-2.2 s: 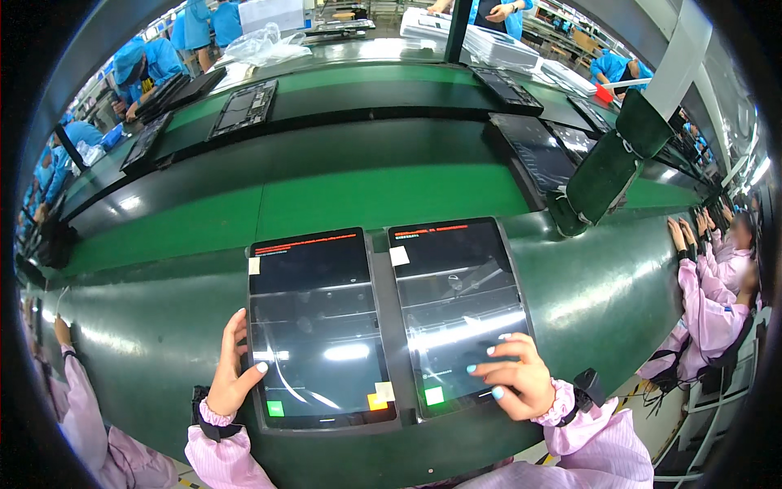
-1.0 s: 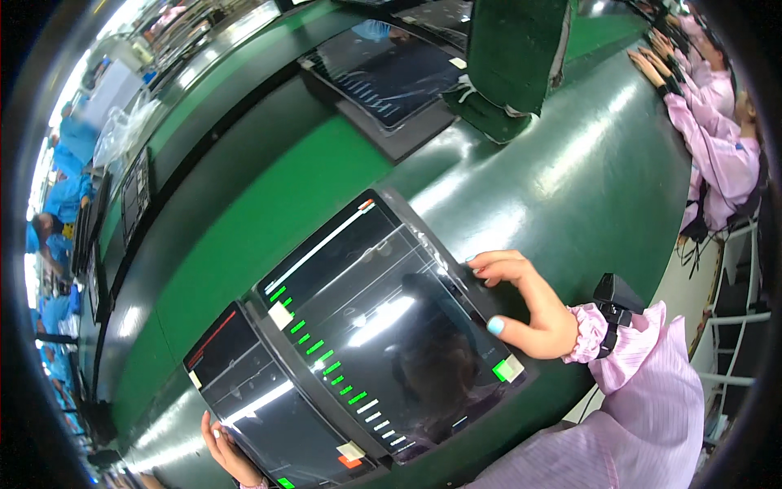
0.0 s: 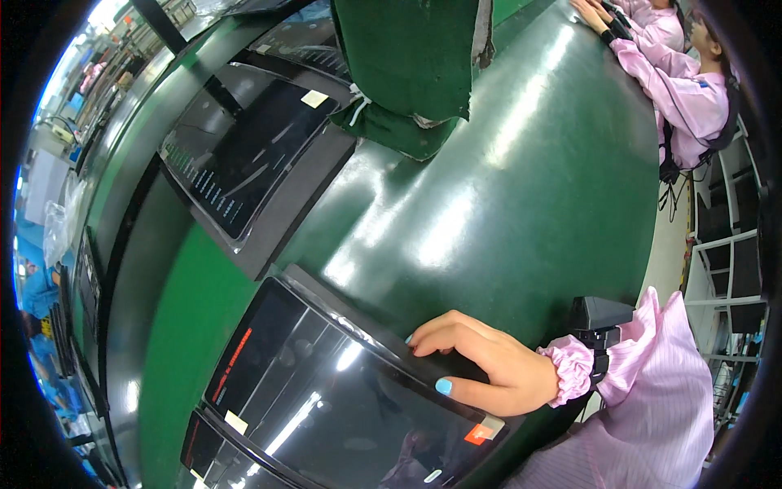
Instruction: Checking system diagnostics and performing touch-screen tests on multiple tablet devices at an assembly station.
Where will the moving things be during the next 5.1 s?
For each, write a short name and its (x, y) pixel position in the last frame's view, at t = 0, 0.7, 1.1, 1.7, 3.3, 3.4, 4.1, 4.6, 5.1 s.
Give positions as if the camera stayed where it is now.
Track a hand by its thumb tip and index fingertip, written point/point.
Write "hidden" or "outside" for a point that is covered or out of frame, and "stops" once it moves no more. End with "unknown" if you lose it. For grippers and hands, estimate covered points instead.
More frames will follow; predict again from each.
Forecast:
black foam tray holding two tablets: (275, 104) (275, 104) (275, 104) (275, 104) (275, 104) (275, 104) (275, 104) (187, 250) (204, 301)
left hand: outside outside/(231, 481) outside/(236, 482) outside/(236, 481) outside outside (166, 438)/(169, 405) (160, 467)/(161, 430) outside/(191, 461)
right hand: (448, 385)/(424, 352) (446, 345)/(419, 317) (441, 326)/(420, 299) (437, 328)/(418, 300) (448, 325)/(425, 301) (451, 320)/(430, 298) (326, 179)/(337, 134) (348, 138)/(347, 135) (375, 180)/(373, 182)

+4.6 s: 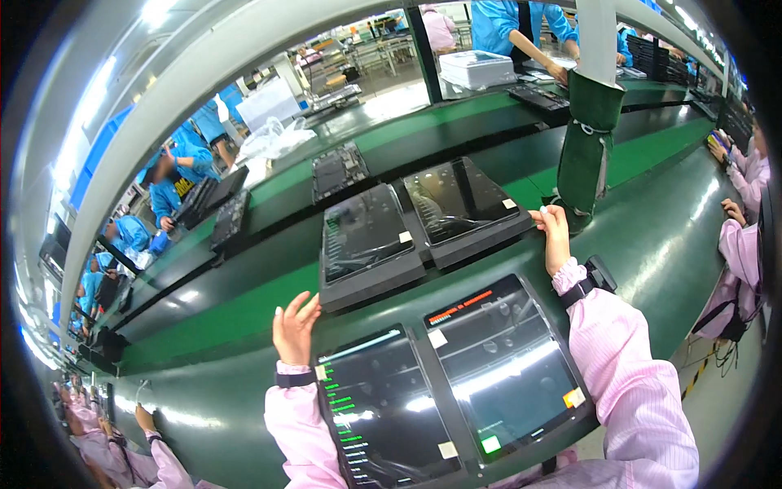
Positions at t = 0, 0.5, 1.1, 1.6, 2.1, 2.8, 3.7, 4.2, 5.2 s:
black foam tray holding two tablets: (413, 222) (430, 265) (413, 265) (411, 266) (410, 264) (438, 255) (440, 248) (436, 249) (424, 251)
left hand: (277, 307)/(305, 293) (271, 338)/(302, 326) (287, 337)/(301, 329) (308, 340)/(310, 327) (323, 347)/(315, 328) (324, 352)/(307, 323) (280, 333)/(273, 313) (279, 336)/(271, 315) (320, 340)/(308, 310)
right hand: (544, 209)/(542, 209) (550, 230)/(546, 234) (527, 409)/(524, 403) (563, 408)/(564, 405) (554, 409)/(552, 404) (510, 233)/(514, 220) (534, 231)/(534, 239) (526, 234)/(525, 237) (531, 239)/(530, 228)

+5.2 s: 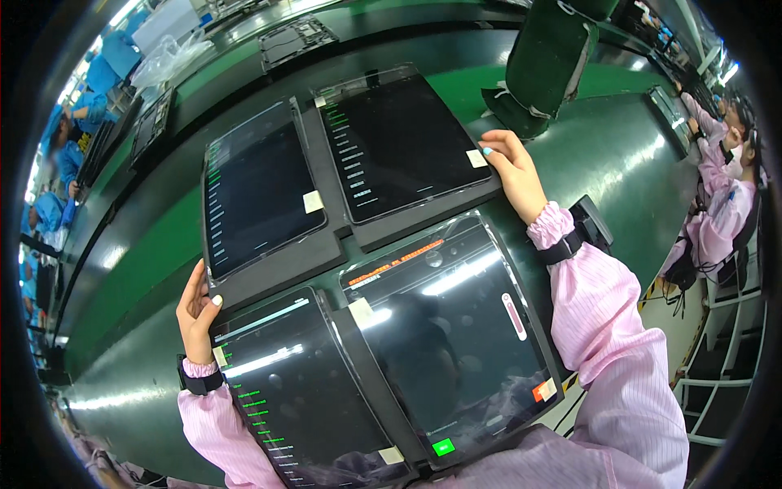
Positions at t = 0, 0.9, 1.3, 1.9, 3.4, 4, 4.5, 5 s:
black foam tray holding two tablets: (320, 169) (321, 163) (326, 163) (307, 178) (286, 183) (308, 182) (322, 180) (332, 180)
left hand: (215, 300)/(199, 260) (217, 301)/(200, 261) (219, 294)/(202, 253) (236, 290)/(216, 253) (235, 288)/(217, 249) (222, 295)/(205, 254) (219, 296)/(203, 255) (217, 300)/(199, 258)
right hand: (487, 151)/(484, 137) (487, 155)/(486, 134) (546, 365)/(547, 301) (423, 455)/(405, 436) unknown

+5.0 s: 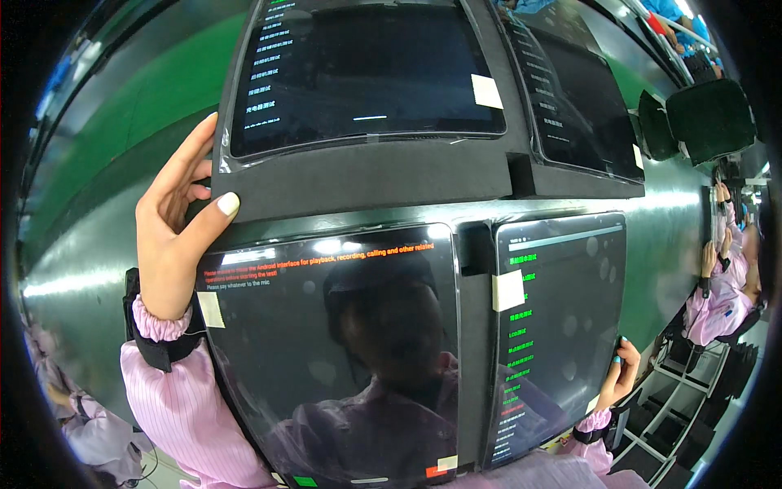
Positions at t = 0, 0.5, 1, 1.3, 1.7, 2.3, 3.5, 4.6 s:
black foam tray holding two tablets: (511, 86) (499, 83) (499, 81) (499, 79) (499, 77) (498, 77) (485, 50) (476, 51)
right hand: (616, 361)/(618, 353) (617, 357)/(617, 349) (617, 354)/(618, 346) (617, 353)/(617, 346) (617, 355)/(617, 347) (618, 350)/(619, 340) outside (574, 431)/(599, 375)

